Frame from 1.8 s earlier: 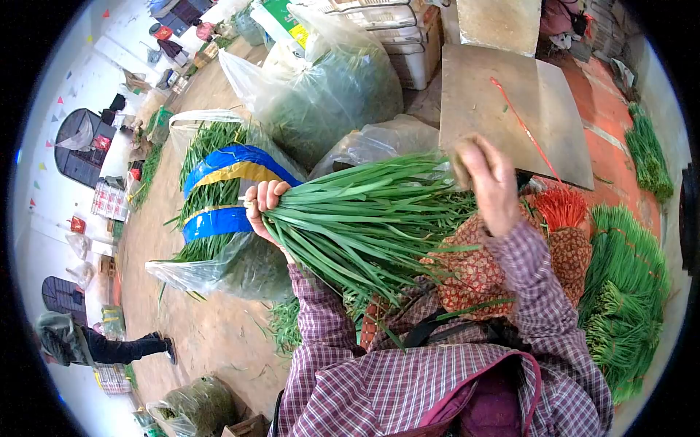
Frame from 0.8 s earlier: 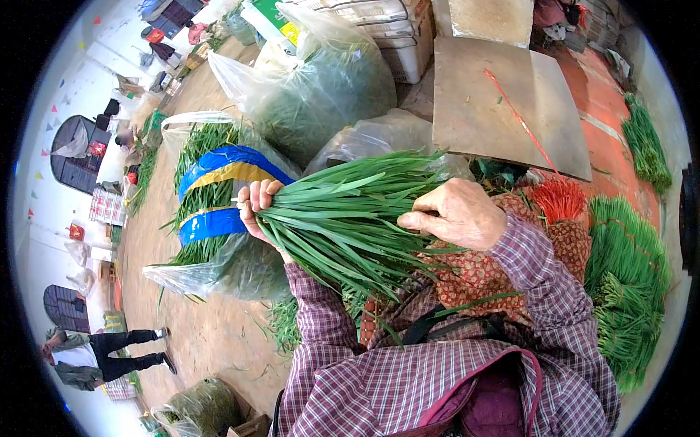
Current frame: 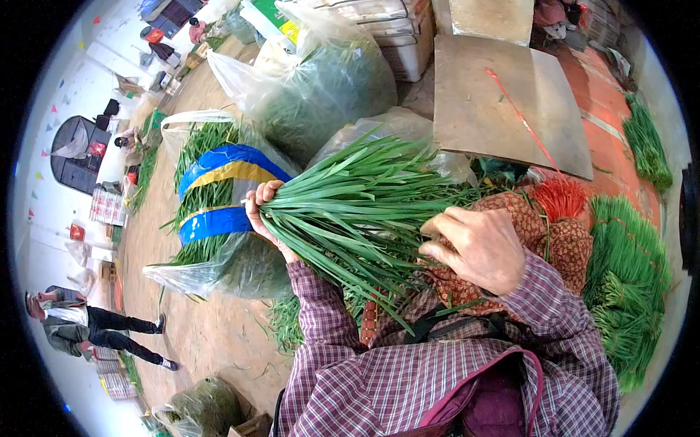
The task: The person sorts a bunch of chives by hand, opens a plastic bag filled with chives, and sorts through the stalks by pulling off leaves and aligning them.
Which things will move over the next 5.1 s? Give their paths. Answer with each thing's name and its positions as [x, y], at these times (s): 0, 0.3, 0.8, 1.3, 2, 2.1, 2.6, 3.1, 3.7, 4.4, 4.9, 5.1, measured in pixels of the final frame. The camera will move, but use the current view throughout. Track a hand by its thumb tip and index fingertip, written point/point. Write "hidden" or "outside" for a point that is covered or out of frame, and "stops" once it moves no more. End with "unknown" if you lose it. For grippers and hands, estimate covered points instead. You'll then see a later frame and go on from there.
bunch of green chives: [350, 213] [351, 214] [352, 213] [351, 213] [349, 225] [345, 237] [347, 249] [352, 230] [350, 229] [352, 231] [352, 232] [349, 227]
left hand: [249, 198]/[252, 202] [252, 197]/[256, 200] [255, 200]/[256, 204] [252, 203]/[251, 202] [246, 211]/[246, 205] [243, 214]/[242, 208] [237, 222]/[237, 215] [242, 215]/[245, 210] [245, 216]/[247, 213] [248, 211]/[250, 210] [251, 206]/[254, 206] [258, 199]/[260, 201]
right hand: [422, 257]/[435, 239] [394, 241]/[413, 226] [406, 278]/[422, 262] [425, 204]/[432, 196] [417, 267]/[432, 262] [437, 284]/[458, 273] [431, 185]/[431, 174] [467, 126]/[457, 126] [415, 231]/[424, 217] [466, 186]/[468, 180] [431, 206]/[436, 193] [432, 176]/[437, 173]

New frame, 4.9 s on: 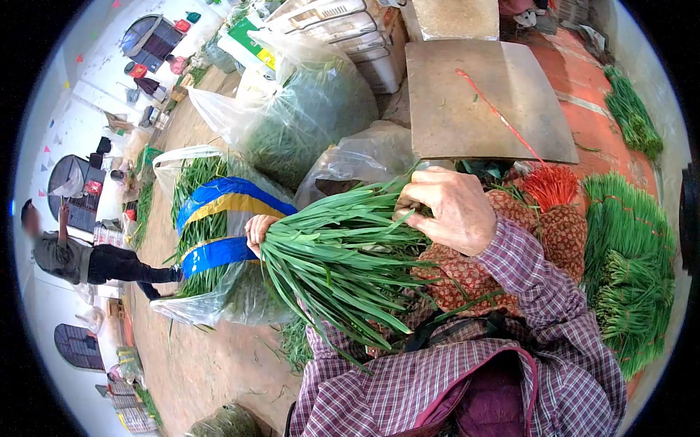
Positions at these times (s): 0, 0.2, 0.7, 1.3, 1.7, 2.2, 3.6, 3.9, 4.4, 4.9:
bunch of green chives: [341, 251] [341, 245] [344, 225] [349, 223] [343, 223] [413, 181] [455, 238] [459, 238] [458, 234] [451, 182]
left hand: [244, 237]/[246, 236] [250, 229]/[252, 231] [255, 221]/[261, 223] [256, 213]/[264, 215] [261, 201]/[259, 201] [484, 206]/[479, 196] [523, 301]/[516, 300] [527, 304]/[520, 299] [524, 300]/[526, 291] [469, 178]/[451, 166]
right hand: [407, 219]/[411, 205] [404, 190]/[409, 186] [417, 178]/[422, 177] [349, 224]/[361, 219] [383, 272]/[382, 233] [416, 245]/[404, 190] [445, 223]/[445, 212] [434, 206]/[439, 200] [433, 186]/[424, 157] [436, 253]/[438, 173]

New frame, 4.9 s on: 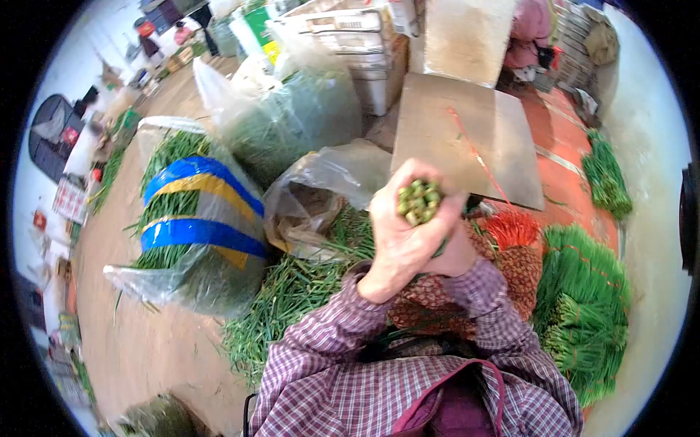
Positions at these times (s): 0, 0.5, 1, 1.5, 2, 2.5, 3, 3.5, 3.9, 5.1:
bunch of green chives: [421, 208] [515, 119] [477, 133] [492, 143] stops
empty clear plastic bag with yellow tape: [323, 191] [323, 191] [337, 176] [350, 234] [351, 236] [312, 205] [343, 190] [217, 136] [256, 156] [458, 196]
left hand: [454, 198]/[441, 185] [308, 175]/[279, 157] [289, 195]/[275, 179] [357, 296]/[361, 289] [378, 323]/[382, 317] [297, 209]/[271, 189] [319, 229]/[321, 221] [100, 121]/[117, 99] [81, 97]/[89, 85] [463, 227]/[456, 181]
right hand: [405, 265]/[419, 194] [506, 124]/[504, 82] [463, 143]/[461, 103] [334, 199]/[317, 175] [335, 218]/[336, 188] [325, 141]/[317, 141] [357, 62]/[329, 46] [480, 22]/[463, 1] [462, 76]/[457, 68] [467, 110]/[455, 100]

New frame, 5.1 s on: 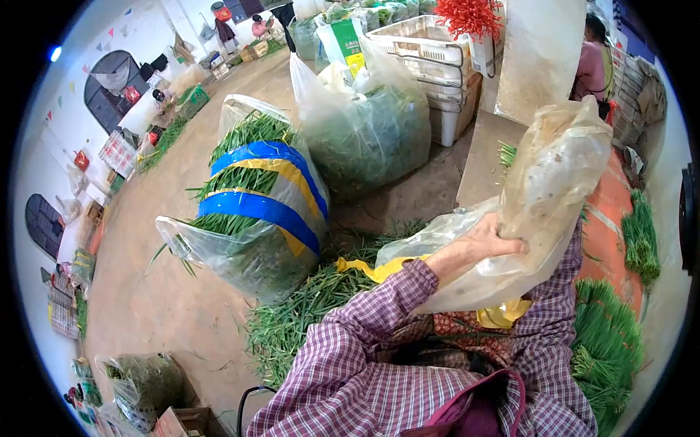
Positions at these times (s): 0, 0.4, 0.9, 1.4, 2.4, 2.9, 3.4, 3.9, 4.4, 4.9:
empty clear plastic bag with yellow tape: [520, 224] [424, 207] [447, 193] [372, 177] [401, 151] [389, 156] [398, 102] [437, 111] [460, 133] [453, 162]
pile of chive scraps: [306, 306] [306, 306] [306, 306] [306, 306] [306, 306] [306, 306] [306, 306] [306, 306] [306, 306] [421, 236]
left hand: [520, 250]/[518, 211] [442, 180]/[431, 173] [453, 214]/[416, 139] [328, 163]/[351, 160] [371, 158]/[371, 139] [340, 170]/[366, 161] [386, 134]/[383, 127] [441, 128]/[446, 130] [460, 151]/[457, 146] [436, 248]/[423, 222]
right hand: [536, 153]/[526, 143] [490, 167]/[488, 116] [472, 140]/[457, 132] [462, 137]/[460, 118] [475, 136]/[465, 142] [392, 201]/[397, 163] [430, 159]/[425, 134] [502, 205]/[505, 192] [504, 211]/[503, 206] [510, 217]/[508, 212]

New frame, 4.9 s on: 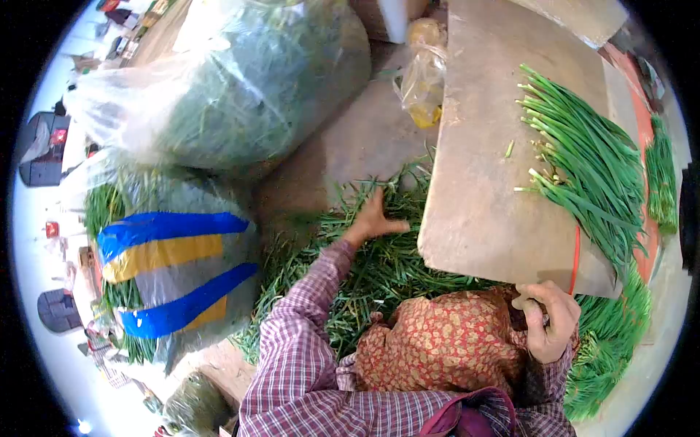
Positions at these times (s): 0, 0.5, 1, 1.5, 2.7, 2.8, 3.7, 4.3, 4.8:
large clear plastic bag full of chives: [257, 93] [257, 93] [257, 93] [235, 85] [278, 134] [276, 137] [283, 189] [308, 170] [318, 162]
pile of chive scraps: [366, 257] [340, 271] [308, 301] [274, 342] stops
left hand: [403, 230]/[379, 185] [335, 311]/[323, 298] [268, 334]/[251, 326] [127, 89]/[112, 101] [222, 318]/[237, 341] [227, 336]/[241, 359] [140, 388]/[159, 403] [153, 420]/[147, 407] [192, 167]/[199, 149]
right hand: [526, 302]/[526, 289] [549, 367]/[547, 357] [362, 117]/[365, 30] outside outside outside outside [250, 196]/[249, 181] [235, 127]/[254, 117]

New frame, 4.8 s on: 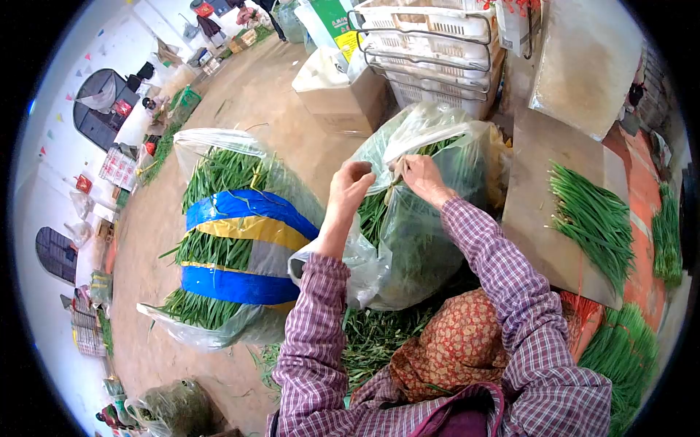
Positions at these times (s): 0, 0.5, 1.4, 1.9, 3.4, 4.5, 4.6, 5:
large clear plastic bag full of chives: [410, 213] [411, 212] [405, 213] [399, 198] [412, 189] [431, 179] [431, 178] [424, 178]
handful of untrimmed chives: hidden hidden hidden hidden [387, 165] [398, 167] [398, 168] [392, 150]
left hand: [373, 174]/[368, 166] [394, 157]/[395, 153] [379, 153]/[384, 140] [346, 115]/[347, 96] [401, 255]/[405, 214] [403, 140]/[387, 129] [404, 141]/[390, 127] [394, 143]/[383, 123]
right hand: [396, 163]/[402, 162] [415, 141]/[425, 170] [423, 156]/[426, 179] [429, 131]/[422, 153] [434, 113]/[449, 88] [497, 81]/[499, 73] [492, 81]/[494, 75] [475, 98]/[477, 91]

